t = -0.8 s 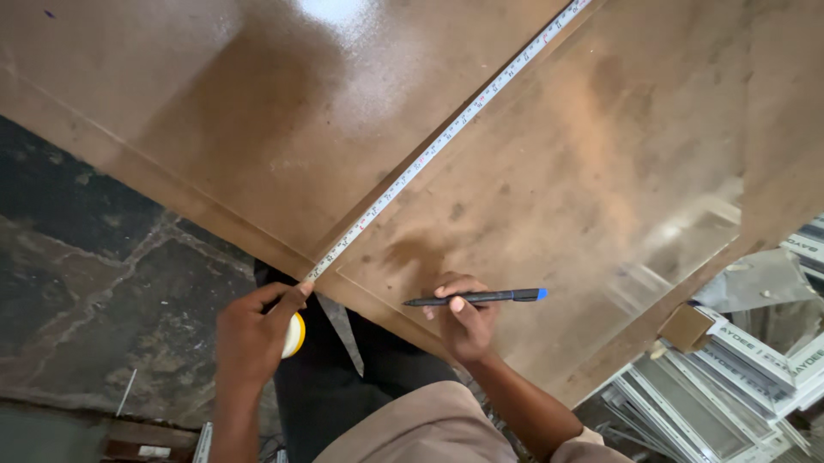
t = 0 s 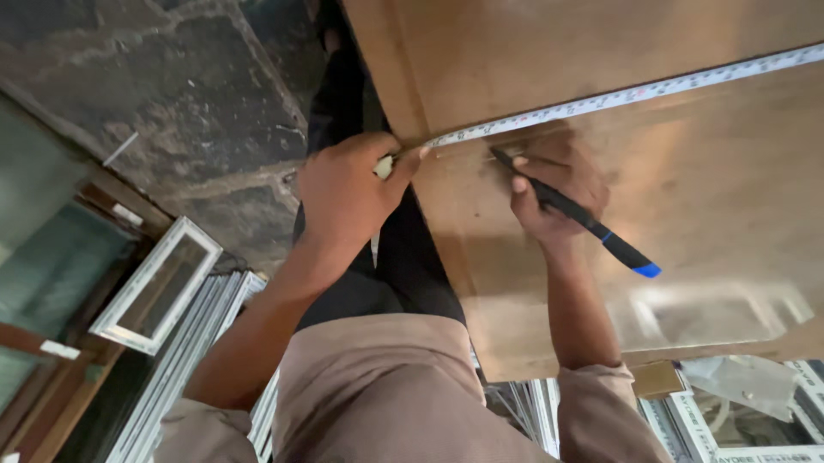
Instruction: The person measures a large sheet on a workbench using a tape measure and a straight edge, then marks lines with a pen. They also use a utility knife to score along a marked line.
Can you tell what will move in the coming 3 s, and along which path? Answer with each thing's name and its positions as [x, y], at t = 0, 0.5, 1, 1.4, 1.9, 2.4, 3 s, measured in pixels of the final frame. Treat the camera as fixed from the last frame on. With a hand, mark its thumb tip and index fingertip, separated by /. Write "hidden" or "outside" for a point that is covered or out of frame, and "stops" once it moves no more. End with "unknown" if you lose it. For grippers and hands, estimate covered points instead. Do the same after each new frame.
white and yellow tape measure: [382, 167] [385, 167] [372, 161] [423, 199] outside outside outside
black pen with blue end: [575, 212] [566, 202] [597, 198] [594, 254] [560, 265] [532, 226] [585, 145]
left hand: [423, 152]/[398, 155] [422, 152]/[396, 158] [405, 152]/[381, 155] [442, 171]/[442, 175] outside outside outside
right hand: [512, 169]/[525, 160] [507, 157]/[519, 152] [535, 166]/[542, 158] [564, 226]/[572, 210] [551, 219]/[568, 196] [519, 185]/[515, 160] [554, 114]/[524, 103]

